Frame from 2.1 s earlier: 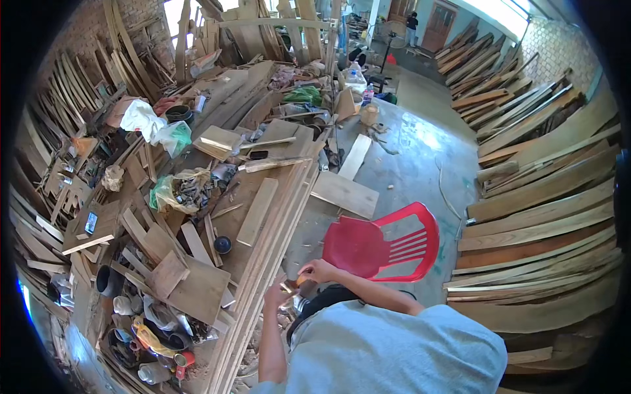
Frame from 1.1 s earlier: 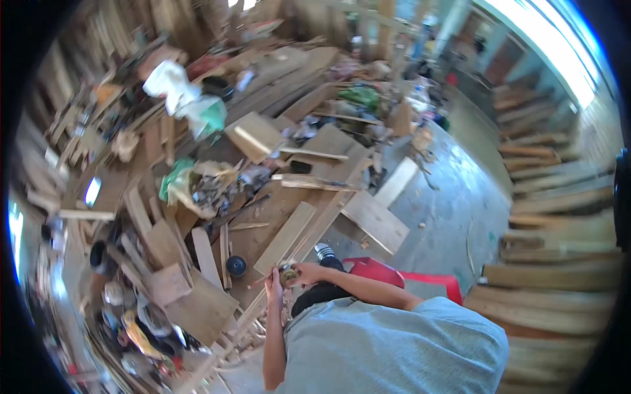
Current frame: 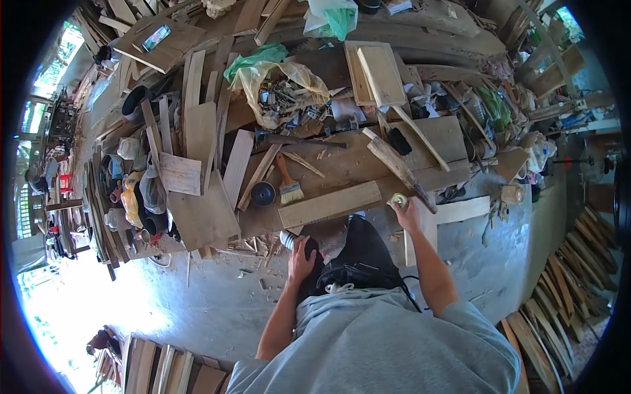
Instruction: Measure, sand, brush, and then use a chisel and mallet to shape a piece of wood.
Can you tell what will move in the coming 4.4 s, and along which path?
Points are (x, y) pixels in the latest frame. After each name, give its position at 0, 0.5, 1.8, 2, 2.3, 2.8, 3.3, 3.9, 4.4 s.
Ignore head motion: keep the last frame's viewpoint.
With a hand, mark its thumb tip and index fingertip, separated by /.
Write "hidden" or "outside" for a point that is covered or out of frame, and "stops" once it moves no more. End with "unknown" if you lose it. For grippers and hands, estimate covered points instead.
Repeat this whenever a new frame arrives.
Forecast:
yellow tape measure: (398, 201) (395, 198) (389, 202) (388, 202) (386, 200) (380, 188) (385, 183) (403, 178) (344, 183)
red plastic chair: (389, 281) (389, 281) (362, 299) (359, 293) (341, 276) (312, 247) hidden hidden hidden
left hand: (314, 250)/(307, 236) (335, 260)/(330, 250) (361, 283)/(364, 272) (364, 282)/(367, 271) (360, 276)/(363, 267) (351, 245)/(354, 243) (342, 235)/(342, 233) (323, 206)/(315, 185) (341, 204)/(334, 193)
right hand: (392, 203)/(403, 202) (389, 198)/(397, 180) (384, 204)/(394, 187) (383, 204)/(392, 187) (381, 201)/(389, 186) (381, 187)/(387, 177) (383, 182)/(388, 171) (401, 174)/(402, 171) (345, 182)/(345, 174)

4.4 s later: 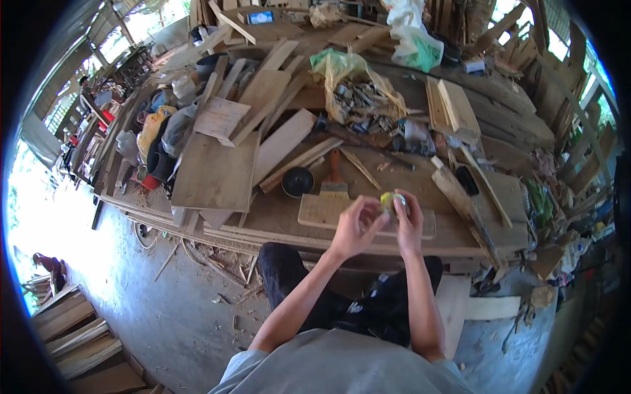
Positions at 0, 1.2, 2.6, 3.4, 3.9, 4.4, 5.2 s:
yellow tape measure: (393, 204) (387, 204) (408, 207) (453, 224) (454, 225) (452, 228) (449, 209)
left hand: (386, 224)/(382, 206) (382, 351)/(391, 349) (345, 206)/(344, 212) (302, 219)/(298, 223) (300, 219)/(298, 221) (301, 218)/(298, 219) (301, 195)/(299, 196)
right hand: (397, 200)/(398, 193) (382, 204)/(387, 189) (391, 207)/(407, 195) (439, 221)/(458, 211) (437, 224)/(453, 220) (435, 229)/(451, 223) (435, 206)/(459, 199)

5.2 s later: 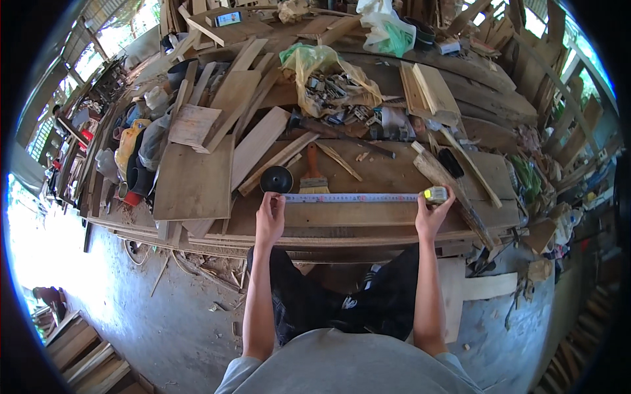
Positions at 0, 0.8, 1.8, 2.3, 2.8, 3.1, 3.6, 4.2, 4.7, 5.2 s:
yellow tape measure: (436, 195) (436, 195) (438, 211) (439, 210) (434, 191) (442, 217) (439, 222) (442, 207) (435, 196) (434, 195)
left hand: (282, 195)/(280, 196) (281, 198)/(281, 199) (278, 221)/(275, 223) (278, 218)/(275, 220) (284, 199)/(282, 205) (280, 192)/(278, 198) (281, 193)/(279, 199) (279, 198)/(276, 202) (283, 190)/(278, 194) (277, 218)/(272, 220)
right hand: (421, 193)/(444, 184) (420, 194)/(445, 185) (424, 209)/(445, 197) (426, 207)/(446, 195) (418, 191)/(438, 178) (427, 213)/(448, 205) (425, 218)/(446, 210) (427, 204)/(447, 193) (421, 193)/(440, 183) (420, 195)/(436, 179)

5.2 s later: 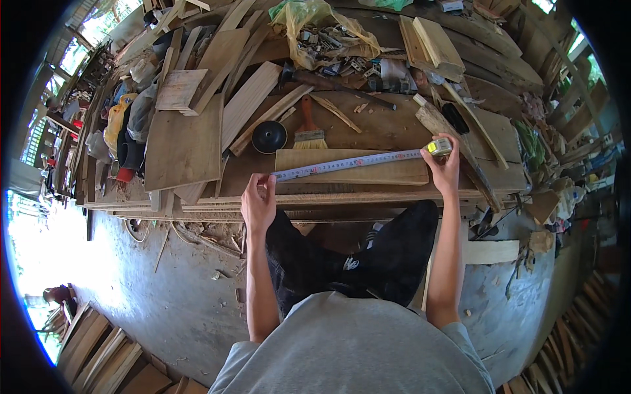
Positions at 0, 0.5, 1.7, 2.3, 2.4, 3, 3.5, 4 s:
yellow tape measure: (439, 148) (446, 177) (491, 165) stops
black round sanding pad: (269, 137) (269, 137) (269, 137) (292, 123) (355, 145) (406, 172) (339, 155) (309, 183)
left hand: (272, 174)/(267, 178) (273, 143)/(269, 149) (342, 182)/(325, 144) (305, 131)/(299, 120) (358, 150)/(355, 138) (408, 173)/(411, 162) (355, 164)/(360, 154) (312, 184)/(319, 176)
right hand: (423, 149)/(440, 133) (431, 176)/(452, 163) (403, 174)/(417, 149) (387, 185)/(412, 142) (386, 185)/(412, 142) (389, 185)/(408, 145) (383, 185)/(407, 149) (382, 184)/(406, 150)

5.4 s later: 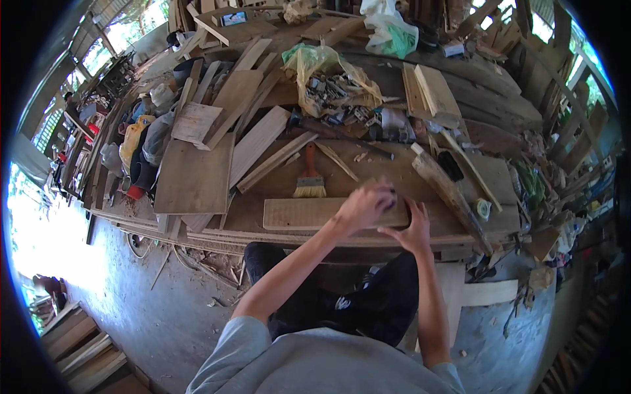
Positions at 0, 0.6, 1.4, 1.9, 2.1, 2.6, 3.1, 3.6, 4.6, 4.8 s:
black round sanding pad: (382, 198) (369, 196) (294, 221) (356, 200) (387, 217) (375, 203) (350, 217) (394, 220) (380, 222) (359, 220)
left hand: (389, 209)/(394, 204) (379, 206)/(384, 200) (296, 222)/(304, 213) (359, 209)/(367, 203) (383, 214)/(390, 210) (383, 213)/(389, 206) (355, 219)/(360, 211) (388, 230)/(395, 224) (381, 227)/(387, 222) (360, 227)/(366, 220)

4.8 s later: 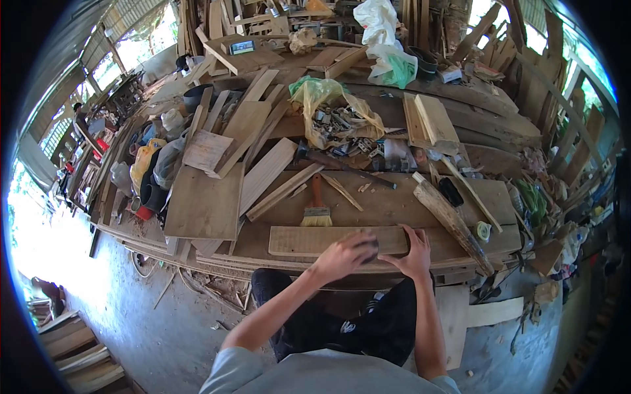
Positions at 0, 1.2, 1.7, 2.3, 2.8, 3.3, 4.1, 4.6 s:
black round sanding pad: (363, 248) (375, 232) (392, 246) (304, 252) (288, 238) (383, 235) (394, 248) (327, 226)
left hand: (364, 254)/(370, 248) (388, 241)/(391, 234) (388, 253)/(395, 247) (307, 252)/(313, 244) (299, 243)/(305, 233) (391, 242)/(397, 233) (391, 251)/(398, 242) (340, 235)/(345, 225)

